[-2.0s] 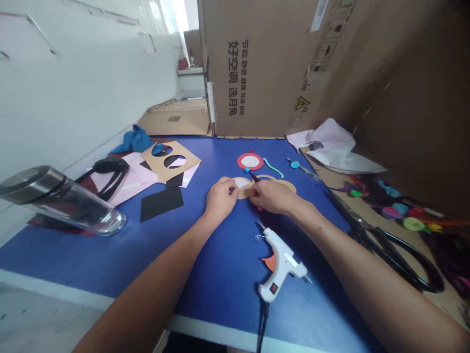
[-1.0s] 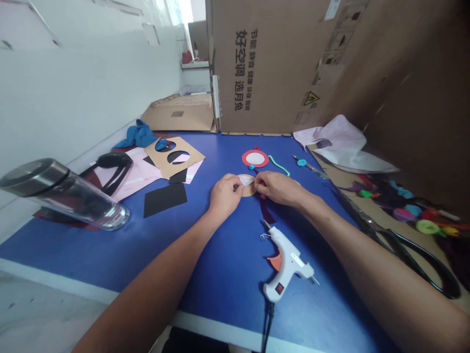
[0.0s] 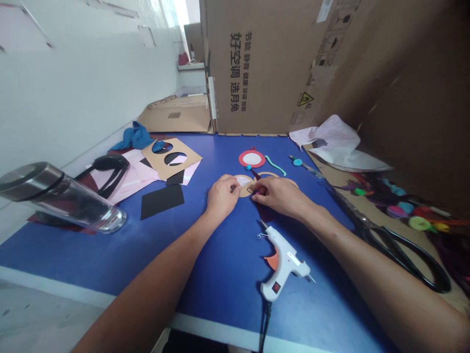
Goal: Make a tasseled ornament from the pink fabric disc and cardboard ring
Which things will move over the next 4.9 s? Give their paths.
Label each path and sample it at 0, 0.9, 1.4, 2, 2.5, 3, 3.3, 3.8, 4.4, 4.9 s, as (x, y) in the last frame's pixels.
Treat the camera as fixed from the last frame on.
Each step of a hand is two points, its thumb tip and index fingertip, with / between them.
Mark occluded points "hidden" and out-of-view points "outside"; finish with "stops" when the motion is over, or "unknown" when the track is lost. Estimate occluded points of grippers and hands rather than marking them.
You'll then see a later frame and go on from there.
right hand: (255, 197)/(254, 193) (253, 194)/(248, 192) (252, 194)/(249, 194) (253, 196)/(251, 195) (254, 198)/(253, 196) (260, 192)/(255, 190) (261, 186)/(252, 189) (264, 185)/(256, 185) (300, 262)/(287, 261) (277, 280)/(278, 302)

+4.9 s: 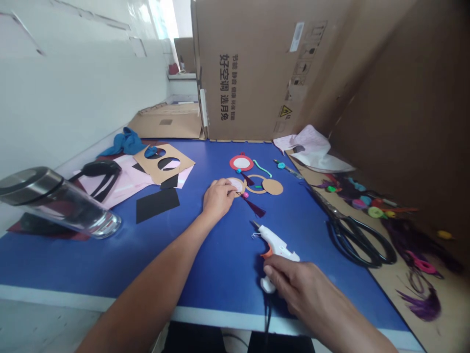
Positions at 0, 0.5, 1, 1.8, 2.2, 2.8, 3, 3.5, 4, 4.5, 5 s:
white hot glue gun: (278, 251) (289, 242) (303, 227) (289, 198) (268, 187) (260, 193) (259, 193) stops
right hand: (267, 265)/(268, 285) (284, 271)/(278, 270) (296, 247)/(311, 245) (282, 199)/(273, 211) (262, 194)/(265, 202) (255, 201)/(259, 205) stops

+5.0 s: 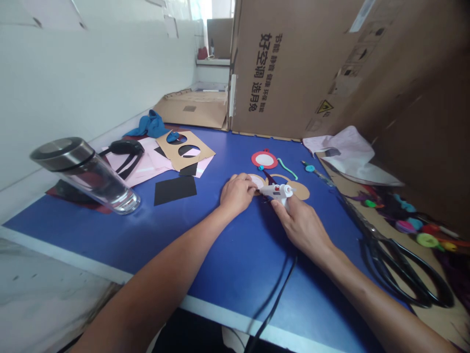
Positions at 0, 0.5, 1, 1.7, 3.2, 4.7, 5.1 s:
white hot glue gun: (278, 192) (278, 193) (278, 193) (279, 193) (302, 190) (307, 188) (308, 188)
left hand: (253, 188)/(258, 188) (253, 188)/(258, 188) (253, 188)/(258, 188) (253, 188)/(258, 189) (254, 193)/(259, 191) (258, 200)/(257, 180) (263, 205)/(264, 182)
right hand: (275, 201)/(279, 206) (275, 201)/(277, 205) (276, 202)/(277, 205) (276, 201)/(277, 204) (297, 198)/(295, 204) (302, 197)/(298, 198) (303, 196)/(297, 196)

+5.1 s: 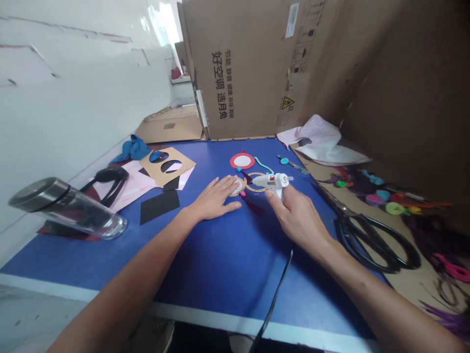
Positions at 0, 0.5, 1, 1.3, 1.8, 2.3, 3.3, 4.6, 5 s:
white hot glue gun: (274, 183) (273, 183) (273, 184) (272, 183) (275, 182) (274, 183) (274, 182) (276, 181) (250, 198)
left hand: (241, 206)/(242, 183) (240, 209)/(240, 184) (240, 211)/(243, 186) (241, 211)/(243, 186) (242, 212)/(240, 182) (241, 213)/(243, 187) (237, 212)/(235, 186) (237, 203)/(232, 180) (262, 240)/(256, 230)
right hand: (269, 191)/(268, 191) (268, 192)/(268, 193) (267, 192)/(266, 192) (267, 193)/(267, 194) (268, 191)/(268, 198) (268, 191)/(267, 197) (267, 190)/(265, 193) (269, 187)/(264, 196) (250, 198)/(242, 201)

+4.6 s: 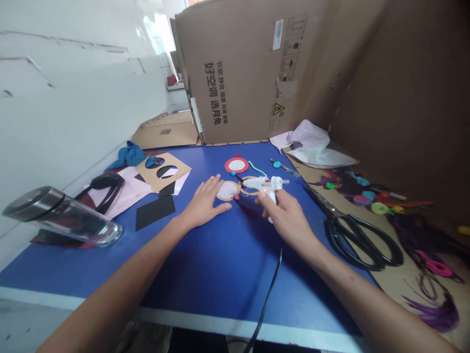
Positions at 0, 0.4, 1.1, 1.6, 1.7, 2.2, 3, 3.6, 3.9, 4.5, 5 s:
white hot glue gun: (267, 185) (242, 202) (189, 198) (188, 203) stops
left hand: (231, 207)/(226, 184) (254, 243)/(249, 233) (195, 224)/(192, 229) (178, 218)/(178, 219) (177, 217)/(178, 216) (176, 221)/(175, 212) (230, 213)/(230, 209) (233, 212)/(233, 204) (233, 211)/(235, 198) (215, 186)/(216, 185) (220, 183)/(217, 182)
right hand: (259, 191)/(257, 200) (241, 202)/(235, 205) (239, 212)/(236, 210) (252, 198)/(252, 196) (255, 196)/(255, 193) (256, 199)/(256, 196) (256, 199)/(251, 197) (256, 200)/(251, 198) (255, 200)/(251, 198) (255, 199)/(252, 199) (243, 191)/(233, 186)

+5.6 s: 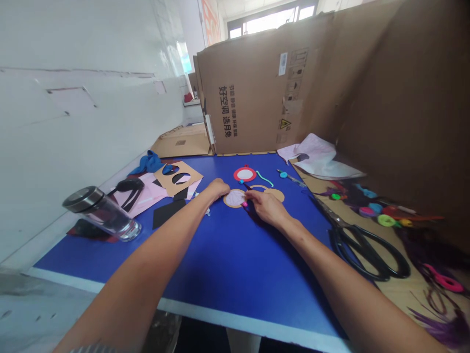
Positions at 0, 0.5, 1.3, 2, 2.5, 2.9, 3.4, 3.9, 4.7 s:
left hand: (229, 196)/(227, 195) (227, 195)/(227, 195) (231, 215)/(237, 213) (230, 216)/(237, 217) (231, 217)/(237, 217) (231, 218)/(237, 217) (229, 218)/(235, 217) (230, 219)/(236, 219) (232, 220)/(237, 221)
right hand: (252, 201)/(243, 196) (253, 201)/(243, 198) (242, 196)/(242, 196) (242, 195)/(244, 195) (243, 198)/(243, 197) (244, 186)/(243, 186) (253, 190)/(246, 190) (242, 197)/(240, 195) (239, 185)/(235, 186)

